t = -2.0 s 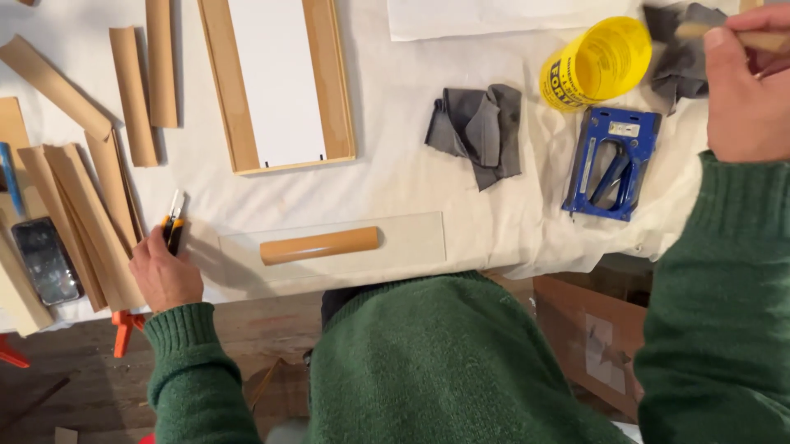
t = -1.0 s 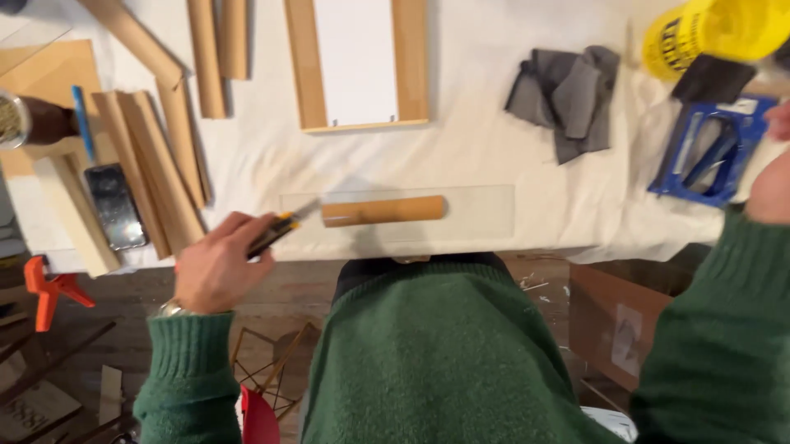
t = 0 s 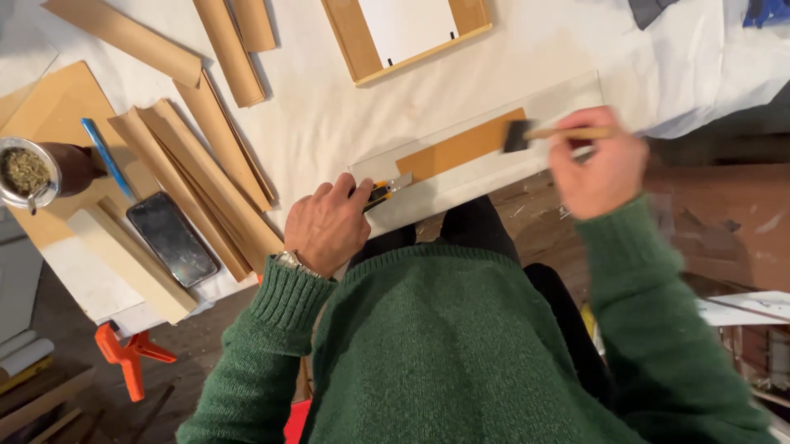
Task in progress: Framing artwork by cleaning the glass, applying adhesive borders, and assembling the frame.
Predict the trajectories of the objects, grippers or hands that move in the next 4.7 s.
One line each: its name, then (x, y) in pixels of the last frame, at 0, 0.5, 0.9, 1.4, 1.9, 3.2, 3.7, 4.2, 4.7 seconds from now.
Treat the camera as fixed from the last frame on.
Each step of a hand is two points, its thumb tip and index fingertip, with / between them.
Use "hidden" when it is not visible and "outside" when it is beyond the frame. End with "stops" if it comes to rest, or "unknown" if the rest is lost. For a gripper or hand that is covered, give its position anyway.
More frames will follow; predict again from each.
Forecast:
foam brush with wooden handle: (553, 133) (580, 111) (579, 109) (521, 138) (517, 156) (430, 175) (555, 121) (497, 142) (497, 158)
yellow and black utility knife: (375, 194) (373, 193) (372, 195) (371, 198) (358, 194) (299, 190) stops
left hand: (356, 218)/(364, 183) (351, 218)/(359, 184) (352, 218)/(358, 186) (352, 218)/(358, 186) (341, 213)/(343, 180) (348, 238)/(324, 257) (345, 253)/(328, 263) (345, 253)/(331, 263) (346, 249)/(338, 257)
right hand: (549, 137)/(560, 127) (578, 120)/(585, 110) (573, 115)/(577, 109) (549, 139)/(550, 130) (519, 165)/(534, 173) (422, 195)/(429, 196) (562, 121)/(577, 130) (501, 150)/(513, 153) (473, 184)/(486, 189)

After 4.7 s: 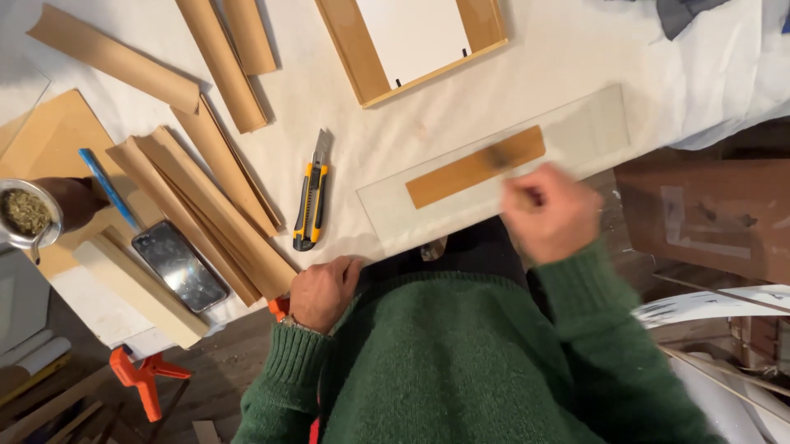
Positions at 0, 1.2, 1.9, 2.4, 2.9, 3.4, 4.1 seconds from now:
foam brush with wooden handle: (511, 175) outside hidden hidden hidden hidden hidden
short brown paper tape strip: (475, 166) (475, 166) (475, 166) (475, 166) (453, 192) (455, 201) (465, 164)
left hand: (358, 265)/(350, 272) (375, 273)/(369, 273) (392, 263)/(381, 256) (383, 262)/(376, 253) (396, 228)/(397, 226) (388, 236)/(393, 227) (409, 186)/(402, 185)
right hand: (487, 202)/(500, 207) outside (575, 158)/(557, 161) (541, 176)/(533, 173) (525, 202)/(518, 195) (537, 206)/(529, 198) (511, 173)/(517, 144)

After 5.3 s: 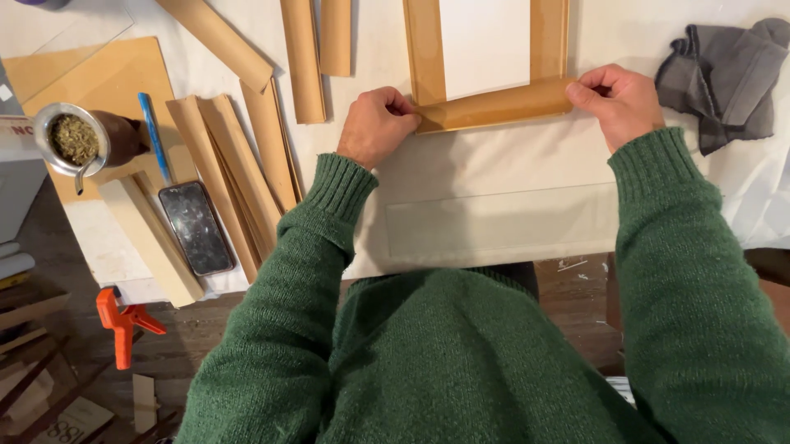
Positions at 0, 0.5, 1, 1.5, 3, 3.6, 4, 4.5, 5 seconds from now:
short brown paper tape strip: (494, 106) (494, 107) (492, 107) (490, 108) (496, 105) (499, 106) (499, 109) (510, 119) (510, 119)
left hand: (412, 120)/(406, 118) (413, 122)/(405, 119) (413, 123)/(410, 115) (412, 125)/(408, 110) (481, 170)/(478, 111) (483, 196)/(449, 131) (537, 193)/(532, 128) (523, 229)/(505, 201) (512, 204)/(493, 224)
right hand: (572, 91)/(575, 88) (570, 93)/(576, 89) (567, 94)/(575, 90) (566, 95)/(573, 90) (567, 96)/(575, 91) (566, 99)/(574, 96) (560, 113)/(581, 93) (569, 109)/(608, 81) (591, 92)/(620, 73)

